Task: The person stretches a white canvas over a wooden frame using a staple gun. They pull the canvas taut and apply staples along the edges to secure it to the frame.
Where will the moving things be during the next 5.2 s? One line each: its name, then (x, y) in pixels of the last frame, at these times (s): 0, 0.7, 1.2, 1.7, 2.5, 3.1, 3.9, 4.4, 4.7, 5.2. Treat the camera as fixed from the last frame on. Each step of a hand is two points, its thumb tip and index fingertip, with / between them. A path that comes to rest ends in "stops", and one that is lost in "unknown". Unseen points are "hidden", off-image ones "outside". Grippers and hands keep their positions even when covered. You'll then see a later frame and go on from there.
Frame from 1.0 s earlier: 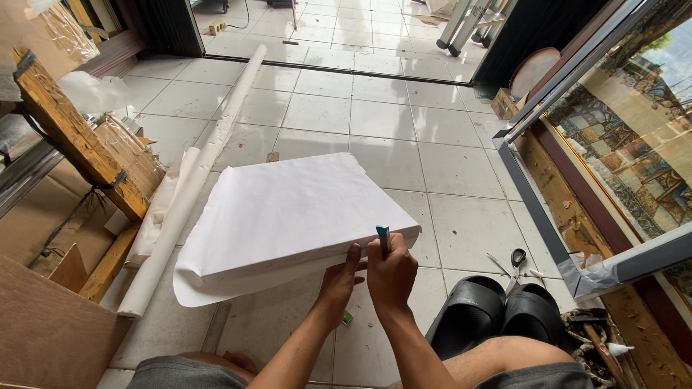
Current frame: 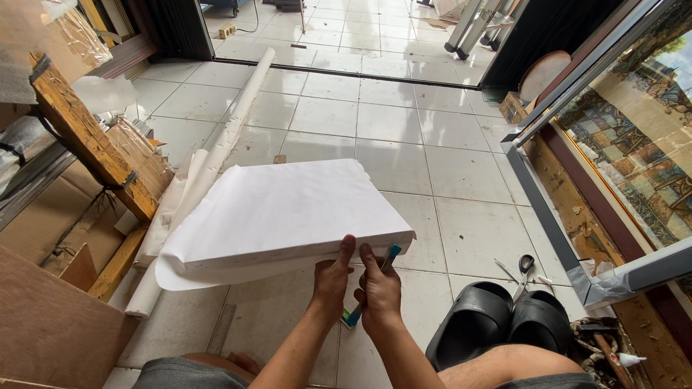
blue stapler: (373, 284) (376, 280) (370, 274) (368, 274) (373, 275) (382, 262) (389, 263) (378, 280) (369, 274) (369, 272)
left hand: (351, 237)/(360, 253) (365, 245)/(365, 264) (362, 241)/(361, 281) (366, 248)/(354, 273) (355, 240)/(353, 272) (357, 239)/(370, 257) (355, 236)/(349, 265) (354, 237)/(345, 270) (354, 235)/(358, 283) (367, 244)/(362, 278)
right hand: (363, 247)/(368, 252) (382, 258)/(372, 284) (370, 253)/(368, 281) (370, 255)/(363, 280) (375, 257)/(368, 284) (372, 249)/(375, 245) (377, 248)/(377, 251) (382, 256)/(366, 276) (372, 256)/(357, 281) (370, 251)/(362, 285)

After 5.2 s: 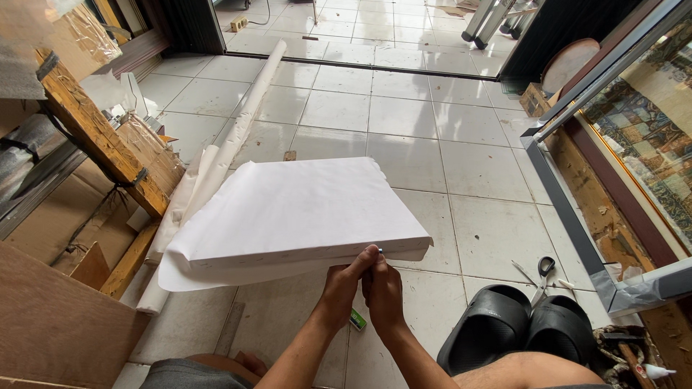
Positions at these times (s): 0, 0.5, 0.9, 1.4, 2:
blue stapler: (378, 276) (375, 276) (374, 274) (384, 266) (389, 254)
left hand: (376, 247)/(371, 283) (370, 249)/(370, 266) (346, 241)/(346, 252) (360, 260)/(346, 271) (357, 252)/(361, 259)
right hand: (379, 253)/(371, 289) (374, 253)/(368, 286) (362, 269)/(367, 293) (377, 257)/(379, 254) (371, 258)/(381, 252)

